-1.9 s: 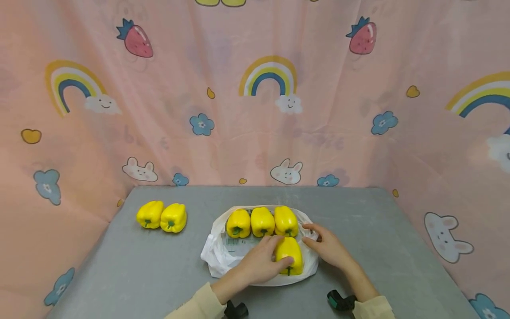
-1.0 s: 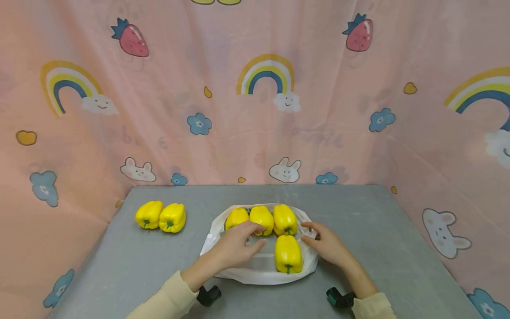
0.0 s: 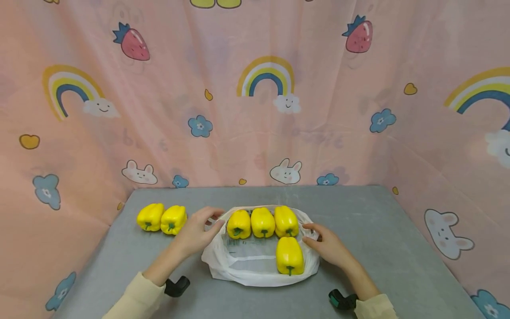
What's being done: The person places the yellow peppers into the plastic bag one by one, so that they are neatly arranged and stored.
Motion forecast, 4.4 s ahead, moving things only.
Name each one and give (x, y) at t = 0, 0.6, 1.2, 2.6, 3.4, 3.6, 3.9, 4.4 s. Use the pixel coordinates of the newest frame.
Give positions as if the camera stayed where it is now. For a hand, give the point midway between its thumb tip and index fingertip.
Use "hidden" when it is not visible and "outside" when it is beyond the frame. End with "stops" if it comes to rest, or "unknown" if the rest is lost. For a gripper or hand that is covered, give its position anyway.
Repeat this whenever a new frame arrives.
yellow bell pepper: (174, 220) (174, 220) (174, 220) (180, 220) (183, 219) (185, 219) (190, 217) (197, 214)
left hand: (233, 217) (206, 208) (187, 203) (191, 211) (195, 210) (197, 209) (201, 208) (209, 206)

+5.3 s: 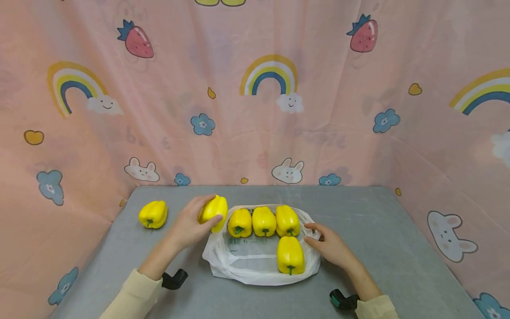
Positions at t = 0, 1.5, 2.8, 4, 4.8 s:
yellow bell pepper: (214, 214) (247, 239) (258, 252) (264, 254) (264, 254)
left hand: (227, 206) (260, 231) (270, 239) (269, 237) (246, 230)

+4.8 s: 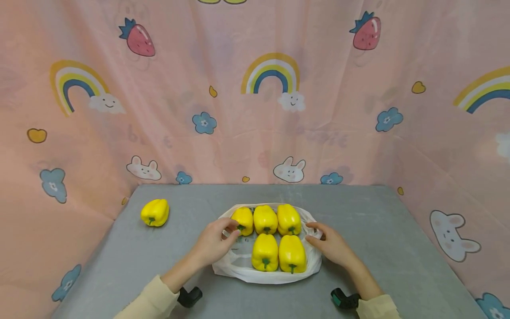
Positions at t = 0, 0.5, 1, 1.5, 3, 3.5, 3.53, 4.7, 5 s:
yellow bell pepper: (155, 213) (155, 213) (155, 213) (155, 213) (158, 212) (159, 213) (159, 213) (169, 214) (176, 213)
left hand: (247, 228) (229, 221) (212, 211) (194, 204) (160, 202) (164, 205) (164, 205) (178, 205) (186, 205)

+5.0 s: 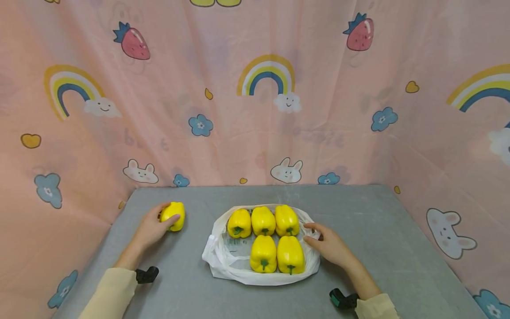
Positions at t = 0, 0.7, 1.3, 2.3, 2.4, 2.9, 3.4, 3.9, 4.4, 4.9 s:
yellow bell pepper: (173, 216) (193, 213) (203, 211) (221, 224) (222, 227) (230, 242) (233, 247) (235, 250) stops
left hand: (183, 207) (203, 206) (213, 205) (233, 220) (234, 223) (242, 235) (245, 239) (247, 242) (248, 242) (239, 233)

